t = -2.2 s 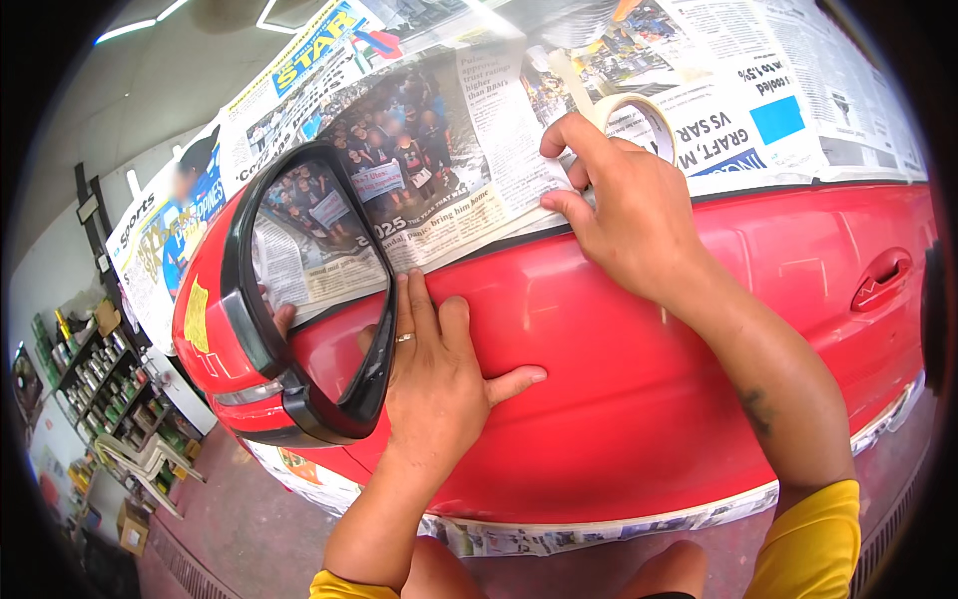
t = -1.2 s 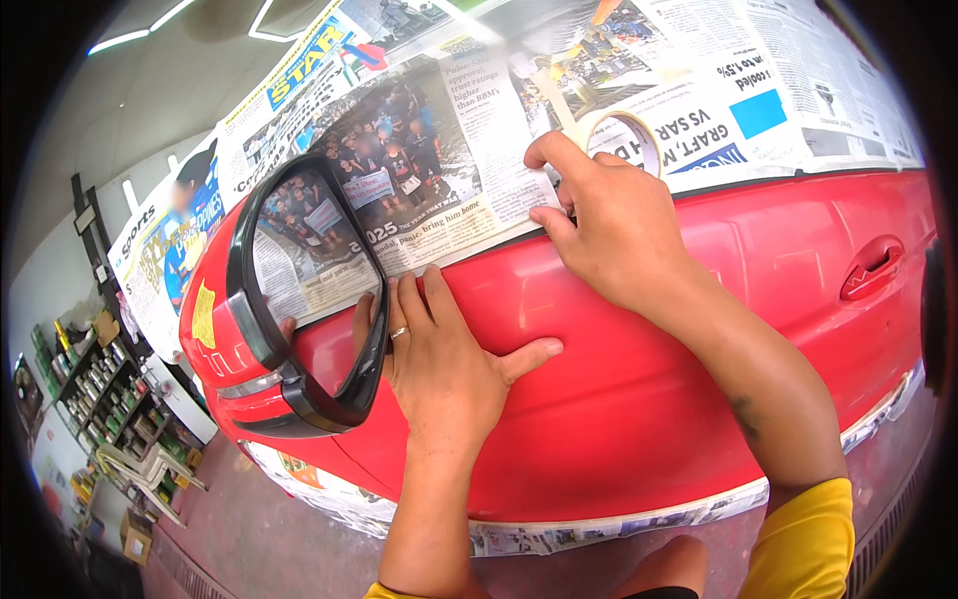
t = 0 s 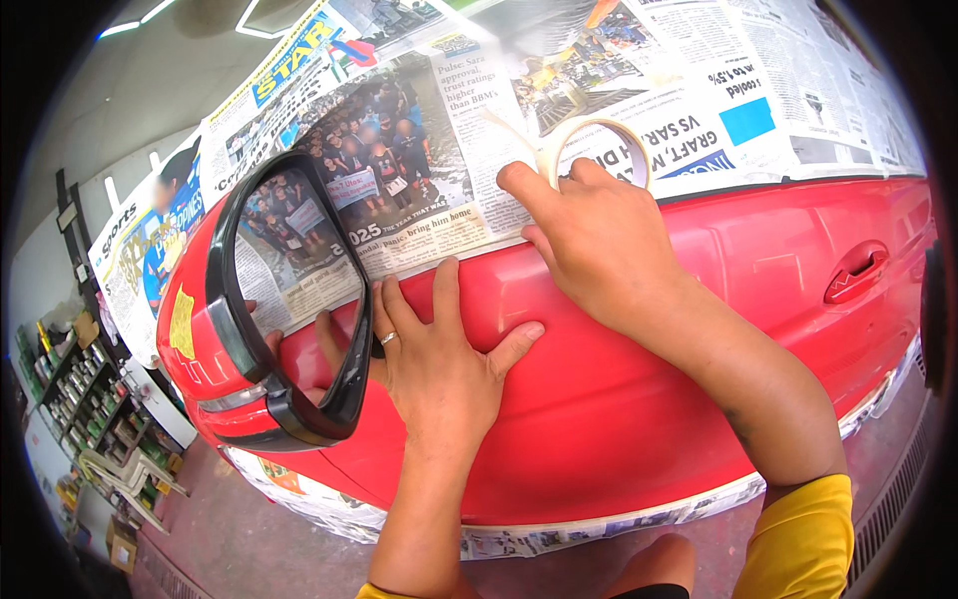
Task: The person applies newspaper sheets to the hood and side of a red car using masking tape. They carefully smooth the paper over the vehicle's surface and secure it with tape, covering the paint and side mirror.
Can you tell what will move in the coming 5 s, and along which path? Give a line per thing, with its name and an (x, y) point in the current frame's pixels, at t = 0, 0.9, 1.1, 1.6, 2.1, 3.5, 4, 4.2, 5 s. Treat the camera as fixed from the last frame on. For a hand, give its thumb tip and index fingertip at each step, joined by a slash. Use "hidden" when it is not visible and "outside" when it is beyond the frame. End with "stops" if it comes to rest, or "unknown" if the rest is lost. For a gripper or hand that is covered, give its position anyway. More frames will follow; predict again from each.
roll of masking tape: (596, 156) (603, 157) (603, 153) (610, 154) (612, 157) (592, 152) (718, 94) (712, 96) (421, 128)
Philippine Star newspaper sheet with Sports page: (277, 132) (281, 132) (280, 131) (282, 129) (282, 123) (291, 126) (286, 126) (275, 139) (311, 131)
left hand: (527, 332)/(438, 267) (562, 327)/(480, 254) (539, 305)/(479, 255) (478, 246)/(463, 232) (490, 243)/(480, 226) (503, 236)/(481, 235) (541, 227)/(500, 215) (575, 316)/(537, 335) (478, 505)/(462, 494)
right hand: (551, 234)/(522, 192) (551, 227)/(530, 183) (544, 224)/(526, 175) (537, 219)/(522, 163) (536, 223)/(522, 164) (548, 227)/(532, 187) (640, 152)/(626, 76) (609, 173)/(597, 110) (420, 221)/(338, 177)

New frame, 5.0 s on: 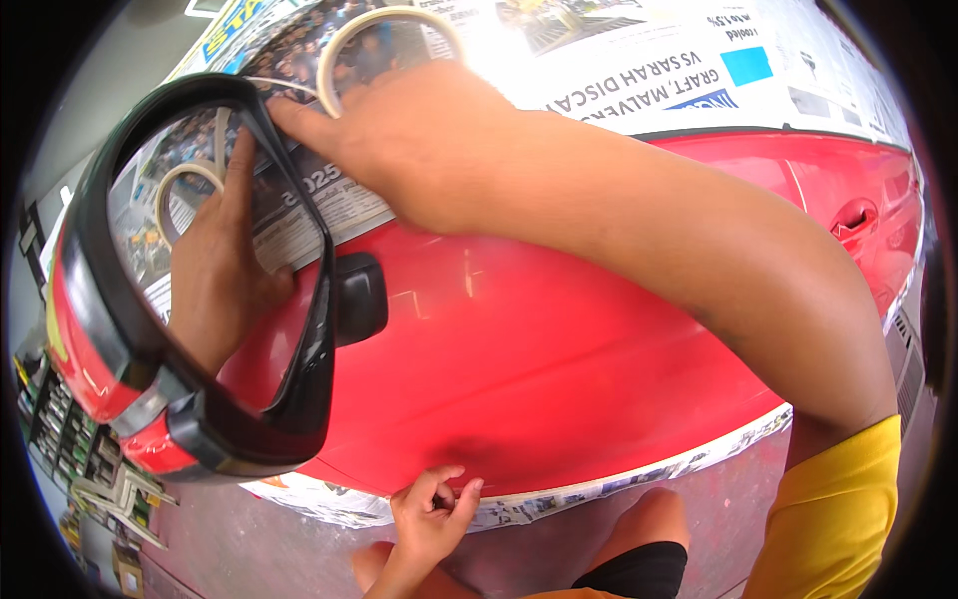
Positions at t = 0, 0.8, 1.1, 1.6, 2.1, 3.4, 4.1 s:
roll of masking tape: (392, 54) (512, 4) (526, 43) (682, 92) (657, 108) (608, 59) (624, 81)
Philippine Star newspaper sheet with Sports page: (262, 60) (267, 57) (236, 59) (219, 66) (194, 85) (255, 46) (255, 51)
left hand: (476, 482)/(458, 471) (480, 495)/(463, 478) (469, 489)/(459, 485) (316, 457)/(328, 467) (440, 368)/(411, 342) (434, 350)/(385, 306) (430, 352)/(378, 295)
right hand: (392, 160)/(293, 117) (415, 137)/(383, 49) (430, 164)/(374, 87) (577, 150)/(591, 131) (544, 155)/(561, 155) (512, 140)/(537, 143) (514, 157)/(543, 138)

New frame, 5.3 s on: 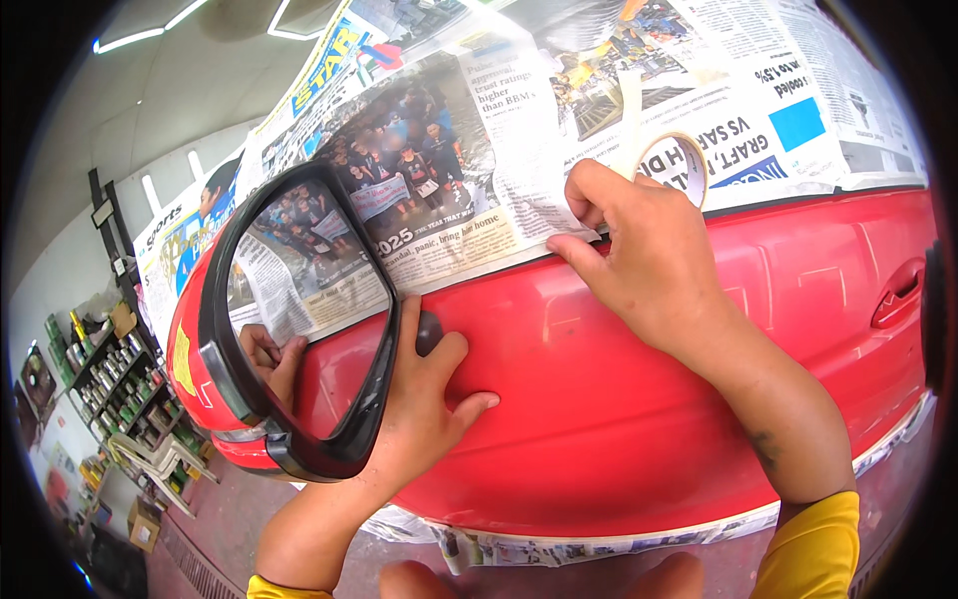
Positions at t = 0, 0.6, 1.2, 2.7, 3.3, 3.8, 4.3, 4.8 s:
left hand: (487, 401)/(451, 364) (475, 406)/(465, 368) (504, 350)/(411, 292) (516, 353)/(452, 276) (558, 350)/(486, 270) (552, 353)/(487, 270) (560, 347)/(505, 265) (569, 343)/(527, 262)
right hand: (563, 240)/(585, 215) (568, 249)/(594, 217) (564, 243)/(589, 210) (571, 238)/(579, 169) stops

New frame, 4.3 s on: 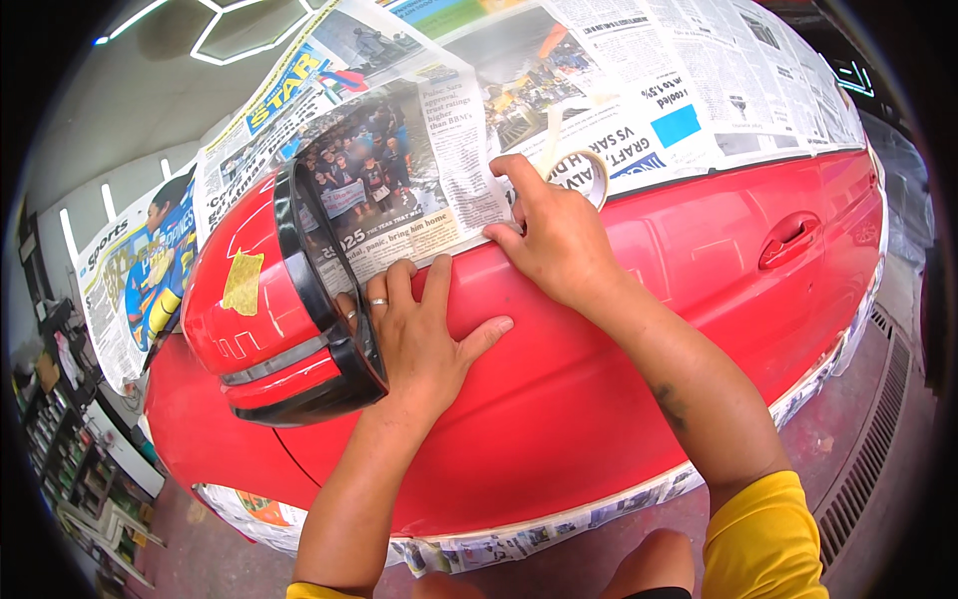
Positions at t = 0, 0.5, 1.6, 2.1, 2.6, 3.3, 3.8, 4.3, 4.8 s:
roll of masking tape: (573, 177) (573, 178) (488, 238) (620, 214) outside (517, 9) (569, 12) (637, 23) outside
Philippine Star newspaper sheet with Sports page: (262, 156) (264, 151) (258, 153) (255, 155) (213, 177) (252, 160) (256, 136) (152, 219) (223, 120)
left hand: (493, 323)/(440, 259) (500, 318)/(458, 255) (427, 513)/(397, 477) (342, 485)/(311, 459) (103, 369)/(111, 367) (167, 210)/(175, 213) (136, 240)/(152, 241) (82, 321)/(92, 319) (136, 262)/(139, 256)
right hand: (494, 230)/(498, 172) (492, 231)/(497, 173) (438, 270)/(448, 262) (537, 230)/(548, 222) (462, 25)/(481, 23) (484, 31)/(489, 37) outside/(570, 9) outside/(652, 24) outside

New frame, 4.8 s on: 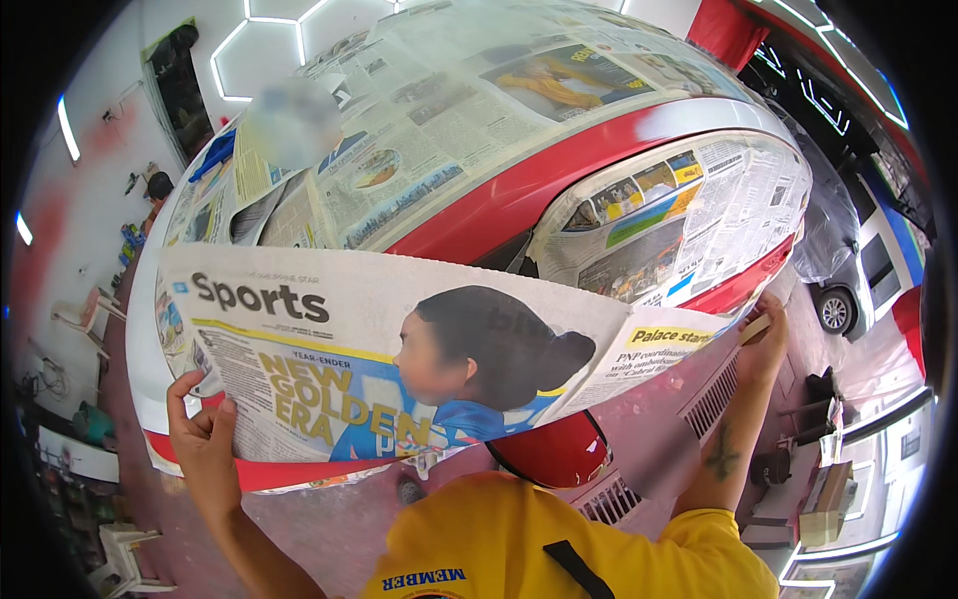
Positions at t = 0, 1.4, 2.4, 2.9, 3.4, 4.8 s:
roll of masking tape: (753, 326) (700, 379) (644, 383) (658, 288) (660, 187) (666, 218)
Philippine Star newspaper sheet with Sports page: (524, 359) (467, 455) (440, 422) (450, 442) (505, 360) (526, 318)
left hand: (225, 401)/(208, 383) (352, 474)/(357, 438) (286, 446)/(266, 407) (308, 450)/(311, 434) (305, 420)/(298, 402) (468, 319)/(476, 205)
right hand: (774, 305)/(763, 287) (678, 479)/(648, 391) (659, 443)/(634, 427) (659, 395)/(629, 403) (634, 276)/(638, 259) (654, 284)/(627, 206)

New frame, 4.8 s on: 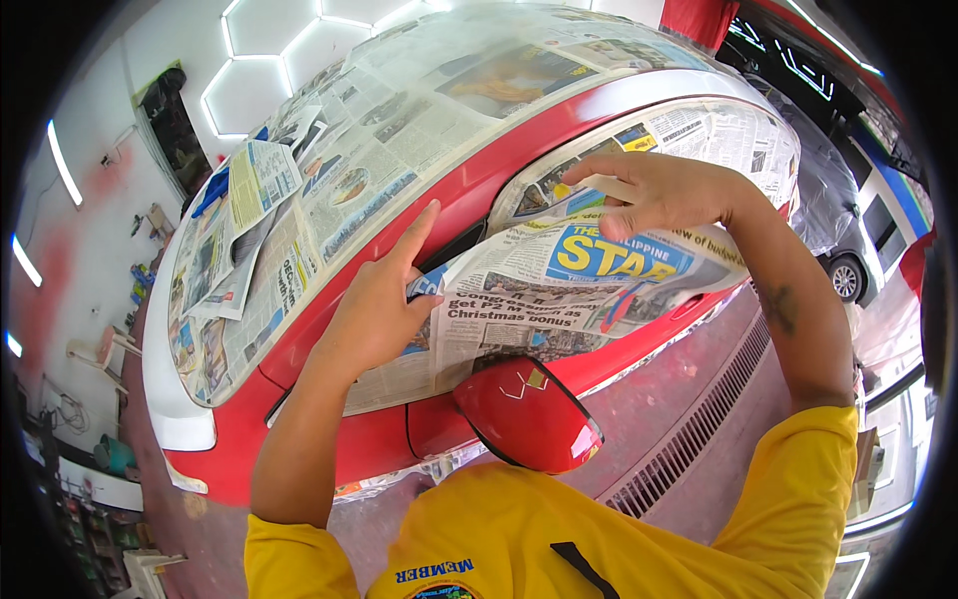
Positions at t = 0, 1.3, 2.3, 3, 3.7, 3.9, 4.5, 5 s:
roll of masking tape: (611, 186) (536, 155) (530, 148) (523, 138) (549, 124) (557, 117) (525, 147) (539, 143)
Philippine Star newspaper sheet with Sports page: (486, 299) (436, 342) (452, 331) (452, 317) (479, 300) (480, 296) (441, 337) (434, 343)
left hand: (436, 307)/(430, 203) (324, 399)/(308, 372) (367, 364)/(356, 340) (385, 346)/(374, 319) (454, 278)/(440, 248) (450, 268)/(438, 244) (350, 376)/(331, 362) (295, 413)/(287, 407)
right hand: (605, 250)/(575, 182) (541, 246)/(537, 231) (528, 237)/(524, 217) (509, 227)/(519, 209) (535, 206)/(543, 190) (539, 196)/(545, 175) (498, 223)/(504, 204) (519, 216)/(521, 201)

